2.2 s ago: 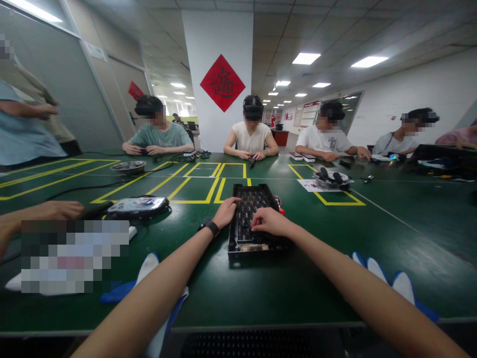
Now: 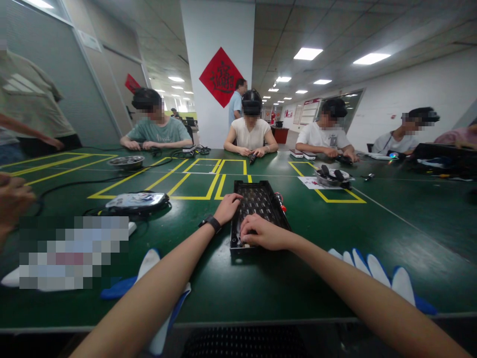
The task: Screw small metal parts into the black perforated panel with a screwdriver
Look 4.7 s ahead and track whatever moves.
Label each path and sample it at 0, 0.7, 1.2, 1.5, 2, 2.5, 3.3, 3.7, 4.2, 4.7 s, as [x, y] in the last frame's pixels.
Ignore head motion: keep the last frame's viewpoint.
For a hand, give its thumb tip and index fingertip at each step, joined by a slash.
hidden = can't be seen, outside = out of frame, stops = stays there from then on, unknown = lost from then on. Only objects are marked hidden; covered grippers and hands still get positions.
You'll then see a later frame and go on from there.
red and black screwdriver: [282, 207] [282, 207] [282, 207] [282, 207] [282, 207] [283, 205] [302, 186] [263, 198] [276, 192] [269, 188]
left hand: [238, 200]/[243, 199] [237, 200]/[243, 199] [237, 201]/[243, 199] [237, 200]/[243, 199] [238, 201]/[243, 199] [236, 203]/[242, 199] [235, 206]/[242, 198] [239, 202]/[243, 196] [256, 209]/[258, 214] [259, 223]/[259, 227]
right hand: [242, 241]/[244, 243] [243, 240]/[244, 242] [243, 234]/[240, 233] [243, 233]/[242, 238] [243, 233]/[244, 239] [283, 199]/[281, 199] [298, 182]/[287, 186] [269, 192]/[261, 192] [276, 194]/[269, 192] [277, 195]/[262, 191]

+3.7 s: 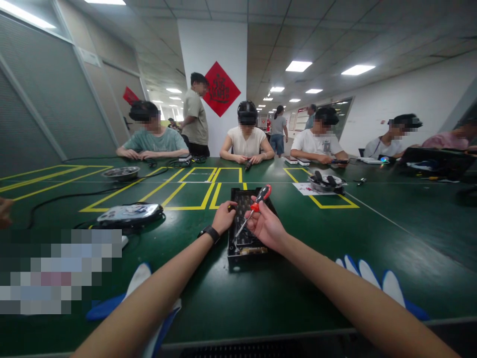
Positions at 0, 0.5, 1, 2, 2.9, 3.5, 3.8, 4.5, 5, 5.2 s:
red and black screwdriver: [255, 207] [267, 201] [259, 198] stops
left hand: [233, 211]/[237, 205] [247, 218]/[251, 223] [250, 233]/[251, 236] stops

